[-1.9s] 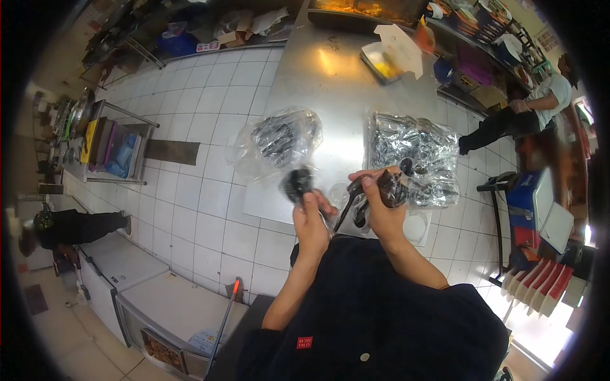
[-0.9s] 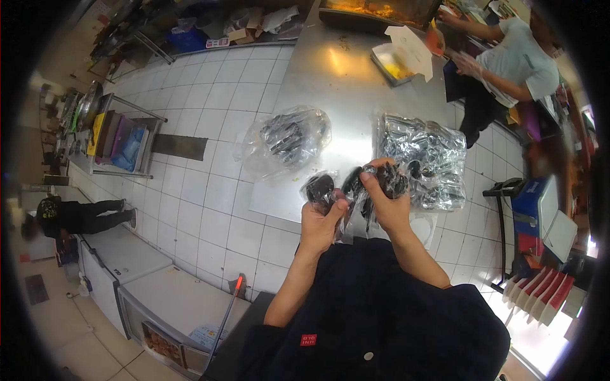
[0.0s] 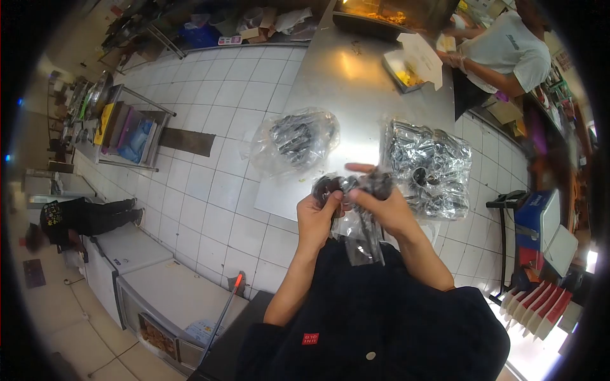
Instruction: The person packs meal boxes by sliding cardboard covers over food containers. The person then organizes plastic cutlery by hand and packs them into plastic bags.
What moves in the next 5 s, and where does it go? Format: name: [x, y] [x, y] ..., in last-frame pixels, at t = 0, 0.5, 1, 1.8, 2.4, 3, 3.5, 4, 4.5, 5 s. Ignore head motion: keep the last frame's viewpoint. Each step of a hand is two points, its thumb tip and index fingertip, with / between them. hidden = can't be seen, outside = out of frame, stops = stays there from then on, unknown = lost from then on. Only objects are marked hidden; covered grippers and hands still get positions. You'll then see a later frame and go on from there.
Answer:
open takeout meal box: [411, 66] [411, 66] [411, 66] [411, 66] [409, 66] [316, 50] [100, 229] [100, 287] hidden hidden
clear plastic bag of black cutlery: [298, 141] [298, 141] [290, 121] [305, 131] [306, 144] stops
bunch of wrapped black spoons: [356, 194] [344, 196] [276, 135] [289, 141] hidden hidden hidden hidden hidden hidden
left hand: [336, 190]/[341, 193] [330, 197]/[310, 163] [243, 142]/[244, 138] [278, 145]/[269, 131] [288, 159]/[266, 150] [190, 227]/[187, 219] [140, 300]/[140, 299] [183, 318]/[189, 319] [197, 257]/[204, 254] [264, 281]/[279, 280]
right hand: [351, 194]/[353, 179] [334, 192]/[335, 184] [268, 135]/[267, 117] [302, 160]/[306, 152] [411, 84]/[412, 88] [346, 65]/[346, 57] [105, 224]/[109, 218] [111, 299]/[106, 297] [207, 288]/[208, 289] [404, 207]/[408, 195]

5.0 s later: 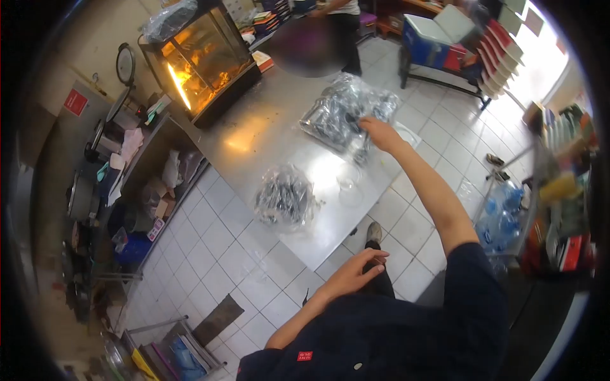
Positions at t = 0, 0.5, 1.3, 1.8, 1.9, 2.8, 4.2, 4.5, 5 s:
bunch of wrapped black spoons: hidden hidden [340, 129] [341, 129] [345, 125] [353, 97] [362, 108] [370, 92] [367, 97]
left hand: [382, 268]/[387, 256] [342, 143]/[333, 146] [321, 126]/[317, 144] [321, 133]/[314, 147] [319, 133]/[313, 145] [364, 96]/[359, 93] [365, 127]/[353, 130] [354, 131]/[350, 132] [356, 128]/[347, 128]
right hand: [368, 135]/[360, 128] [355, 130]/[341, 126] [354, 127]/[341, 122] [351, 129]/[341, 121] [356, 114]/[347, 107] [351, 80]/[351, 87] [355, 108]/[356, 108] [360, 81]/[355, 85] [354, 96]/[353, 96]

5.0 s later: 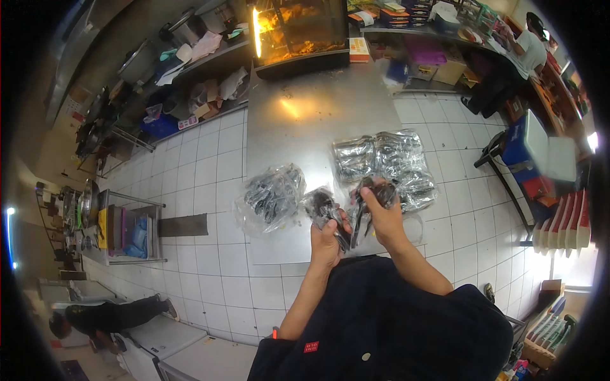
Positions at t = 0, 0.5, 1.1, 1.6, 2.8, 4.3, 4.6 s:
bunch of wrapped black spoons: [376, 198] [375, 203] [375, 199] [375, 196] [381, 219] [365, 194] [352, 199]
bunch of wrapped black spoons: [325, 211] [339, 211] [332, 209] [322, 210] [331, 212] [307, 207] [303, 209]
left hand: [338, 218]/[337, 207] [358, 222]/[354, 211] [348, 217]/[343, 211] [335, 214]/[334, 210] [347, 225]/[341, 210] [316, 212]/[317, 206] [317, 212]/[315, 206]
right hand: [363, 188]/[365, 185] [358, 201]/[362, 196] [358, 199]/[359, 192] [363, 194]/[362, 187] [355, 206]/[366, 203] [351, 191]/[355, 181] [337, 206]/[334, 181]

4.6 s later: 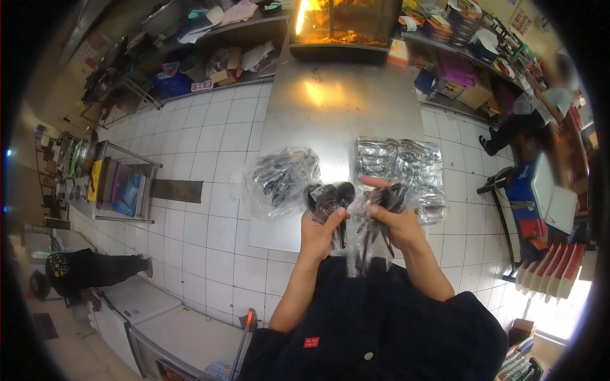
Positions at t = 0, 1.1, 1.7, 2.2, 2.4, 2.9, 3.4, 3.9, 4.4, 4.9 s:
clear plastic bag of black cutlery: [283, 180] [283, 180] [283, 180] [283, 180] [283, 180] [281, 171] [268, 183] [242, 191] [228, 214] [249, 214]
bunch of wrapped black spoons: [385, 204] [397, 228] [467, 236] [464, 222] [466, 212] [254, 196] [252, 187] hidden hidden hidden
bunch of wrapped black spoons: [328, 202] [358, 209] [398, 155] hidden hidden hidden hidden hidden hidden hidden
left hand: [343, 209]/[340, 202] [365, 225]/[365, 202] [413, 159]/[409, 158] [405, 201]/[402, 185] [410, 203]/[402, 185] [223, 195]/[229, 193] [212, 187]/[214, 179] [178, 190]/[181, 183] [182, 215]/[183, 204] [188, 227]/[193, 219]
right hand: [370, 208]/[369, 181] [378, 223]/[382, 212] [466, 230]/[467, 223] [467, 215]/[468, 207] [468, 203]/[471, 189] [258, 196]/[245, 191] [253, 193]/[245, 174] [289, 179]/[287, 179] [245, 180]/[245, 183] [283, 158]/[280, 160]

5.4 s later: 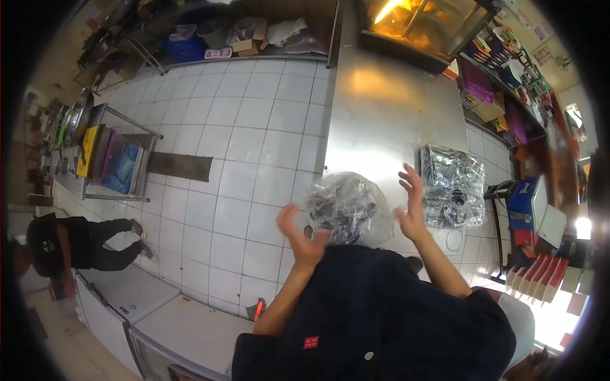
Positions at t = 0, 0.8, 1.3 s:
clear plastic bag of black cutlery: [346, 209] [364, 208] [366, 215]
left hand: [322, 226]/[296, 205] [372, 215]/[367, 201] [351, 197]/[348, 185]
right hand: [394, 202]/[401, 170] [364, 224]/[361, 194] [352, 198]/[363, 180]

